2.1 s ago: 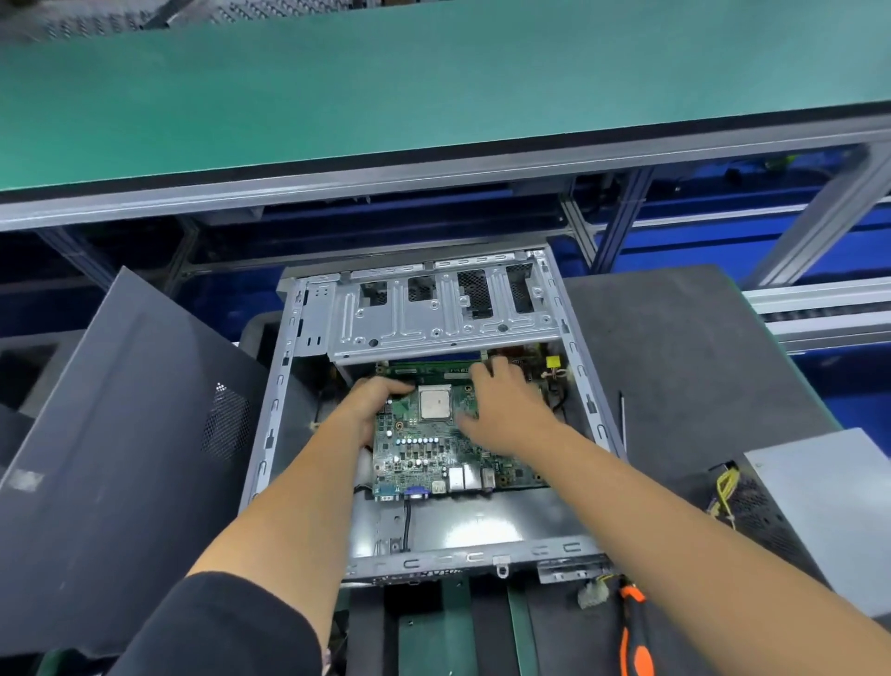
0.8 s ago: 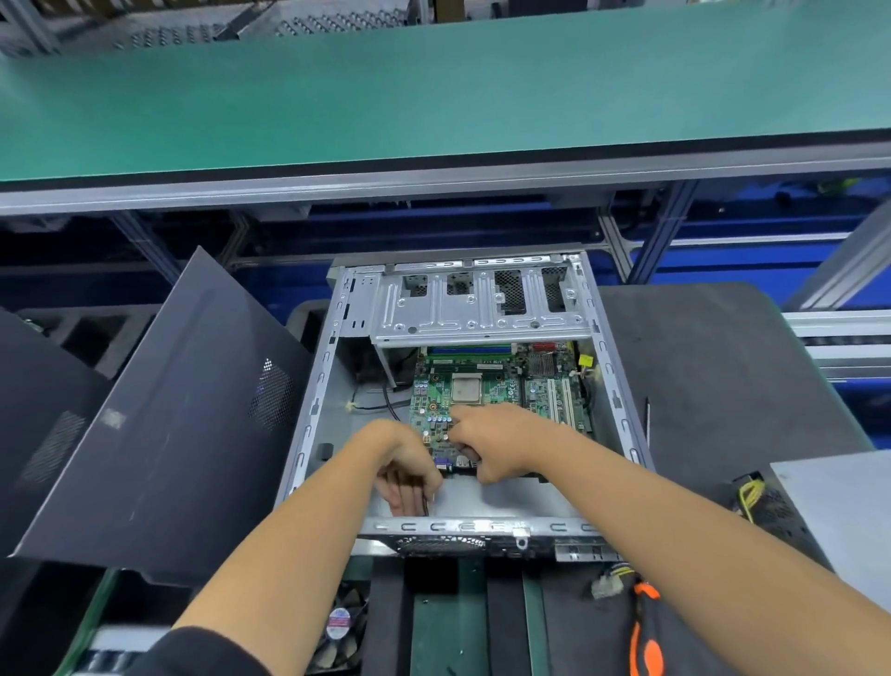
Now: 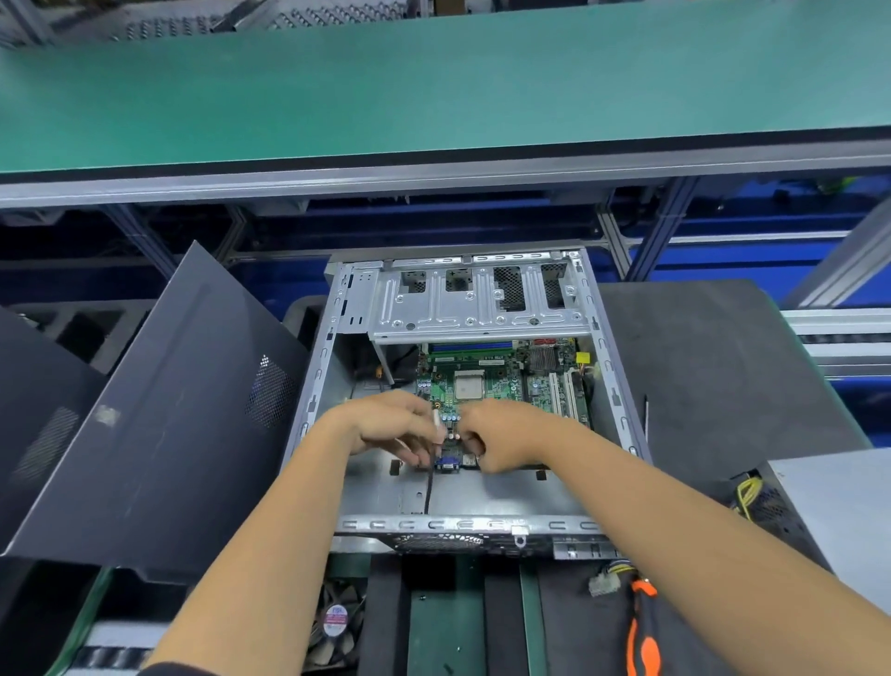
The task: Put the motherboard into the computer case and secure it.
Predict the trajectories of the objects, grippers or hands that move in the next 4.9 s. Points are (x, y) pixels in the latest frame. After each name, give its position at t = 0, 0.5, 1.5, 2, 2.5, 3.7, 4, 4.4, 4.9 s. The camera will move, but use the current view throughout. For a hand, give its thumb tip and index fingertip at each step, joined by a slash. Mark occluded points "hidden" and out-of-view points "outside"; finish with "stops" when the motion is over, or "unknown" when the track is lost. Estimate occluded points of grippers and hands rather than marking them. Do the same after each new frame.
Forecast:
left hand: (443, 434)/(436, 434) (427, 425)/(447, 429) (436, 418)/(452, 406) (419, 441)/(432, 440) (427, 451)/(432, 444) (406, 434)/(424, 446) (421, 444)/(431, 445) (418, 444)/(427, 445) (418, 445)/(435, 446)
right hand: (489, 449)/(483, 449) (456, 408)/(432, 378) (436, 421)/(461, 432) (474, 395)/(483, 410) (473, 397)/(487, 413) (469, 404)/(480, 417) (468, 407)/(480, 419) (471, 407)/(480, 422) (473, 411)/(485, 425)

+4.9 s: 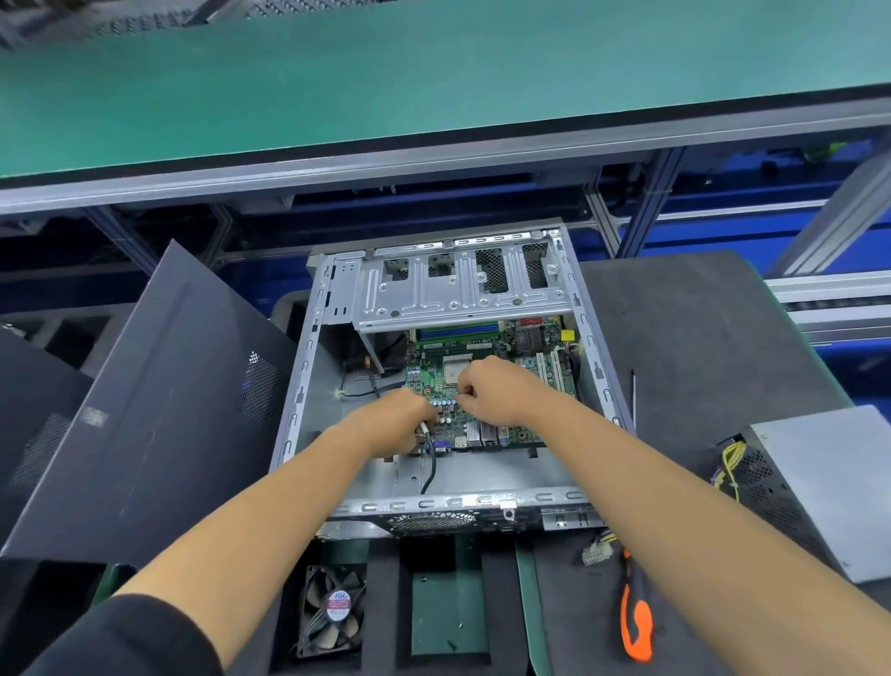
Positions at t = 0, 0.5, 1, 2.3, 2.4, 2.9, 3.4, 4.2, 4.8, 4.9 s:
left hand: (411, 428)/(427, 428) (406, 428)/(413, 427) (414, 430)/(421, 430) (413, 429)/(417, 430) (417, 432)/(417, 434) (419, 416)/(424, 410) (421, 427)/(419, 421) (410, 424)/(421, 422) (406, 429)/(411, 433) (408, 427)/(412, 433)

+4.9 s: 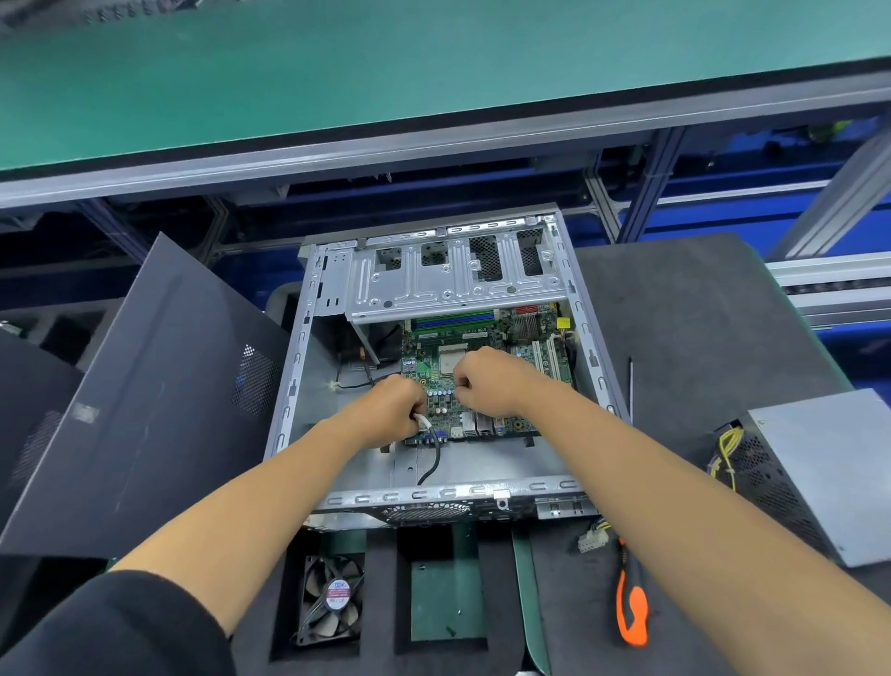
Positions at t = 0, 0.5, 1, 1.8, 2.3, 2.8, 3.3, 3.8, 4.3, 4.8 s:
left hand: (403, 418)/(408, 423) (407, 417)/(409, 419) (409, 420)/(413, 423) (398, 417)/(406, 422) (403, 416)/(416, 419) (406, 415)/(418, 417) (402, 420)/(411, 422) (401, 416)/(412, 424) (406, 416)/(417, 421) (421, 372)/(420, 360)
right hand: (462, 384)/(474, 399) (461, 385)/(470, 397) (465, 384)/(473, 398) (465, 387)/(473, 400) (464, 385)/(471, 398) (465, 386)/(471, 396) (465, 388)/(473, 393) (465, 390)/(477, 400) (466, 381)/(474, 394) (499, 367)/(524, 323)

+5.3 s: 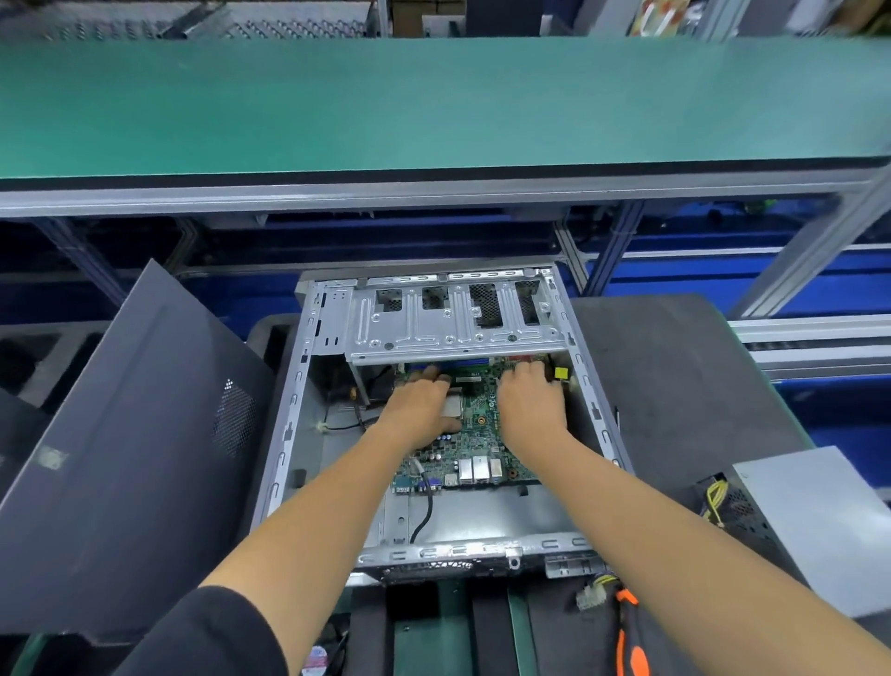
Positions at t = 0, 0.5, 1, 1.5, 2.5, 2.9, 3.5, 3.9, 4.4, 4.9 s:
green motherboard: (473, 418) (474, 420) (472, 420) (457, 437) (466, 447) (462, 441) (461, 451) (469, 446) stops
black cable with white tag: (427, 492) (427, 492) (427, 492) (427, 492) (429, 532) (431, 505) stops
left hand: (461, 421)/(444, 373) (455, 416)/(448, 375) (443, 415)/(442, 373) (436, 442)/(433, 409) (429, 527)/(445, 516) (418, 486)/(434, 495) (410, 479)/(421, 484) (425, 488)/(417, 494) (430, 486)/(430, 489) (427, 494)/(424, 499)
right hand: (511, 413)/(515, 368) (514, 412)/(534, 401) (493, 412)/(529, 398) (475, 438)/(525, 401) (483, 449)/(524, 444) (472, 436)/(529, 405) (464, 440)/(521, 422) (482, 450)/(532, 427) (450, 490)/(475, 452) (468, 520)/(474, 498)

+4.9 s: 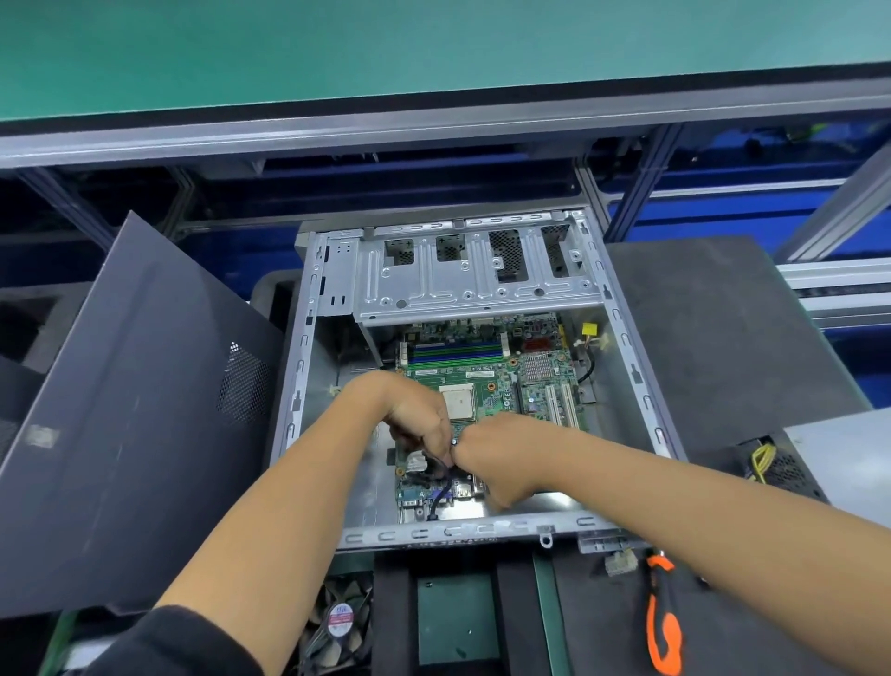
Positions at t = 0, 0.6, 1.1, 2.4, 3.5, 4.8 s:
green motherboard: (486, 410) (489, 410) (498, 428) stops
left hand: (447, 463)/(444, 469) (442, 459)/(438, 466) (450, 456)/(438, 467) (469, 366)/(440, 338) (493, 489)/(489, 491) (415, 416)/(409, 419)
right hand: (491, 489)/(498, 468) (491, 497)/(493, 469) (500, 476)/(505, 480) (502, 344)/(518, 338) (530, 498)/(533, 488) (515, 483)/(513, 487)

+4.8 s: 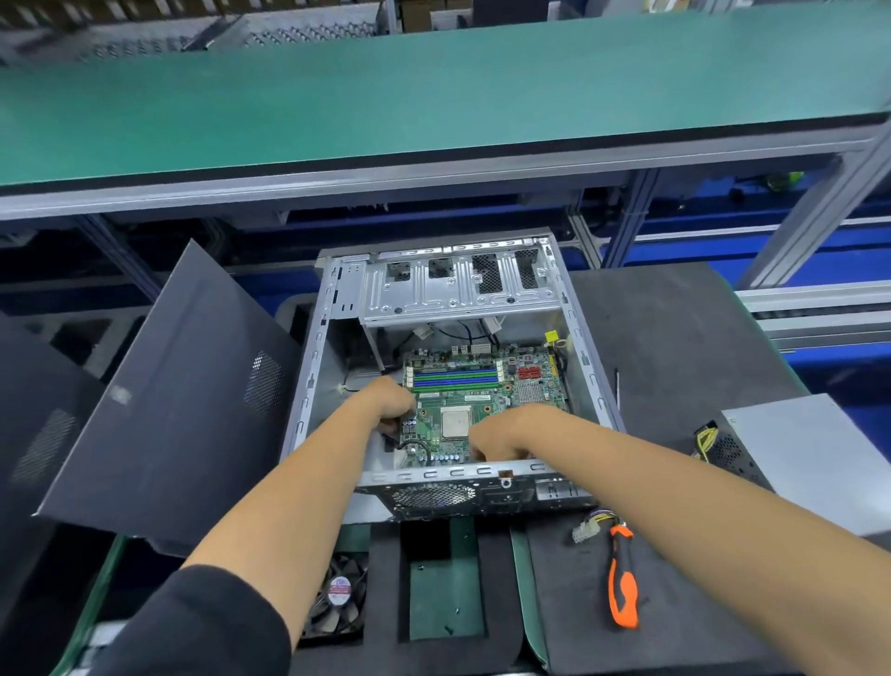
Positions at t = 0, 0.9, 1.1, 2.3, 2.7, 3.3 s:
left hand: (409, 407)/(403, 408) (411, 396)/(394, 389) (413, 392)/(393, 394) (410, 410)/(388, 405) (406, 416)/(392, 417) (405, 409)/(396, 391)
right hand: (491, 456)/(491, 463) (497, 449)/(500, 455) (503, 448)/(501, 452) (496, 450)/(510, 455) (497, 463)/(503, 463) (495, 460)/(498, 462)

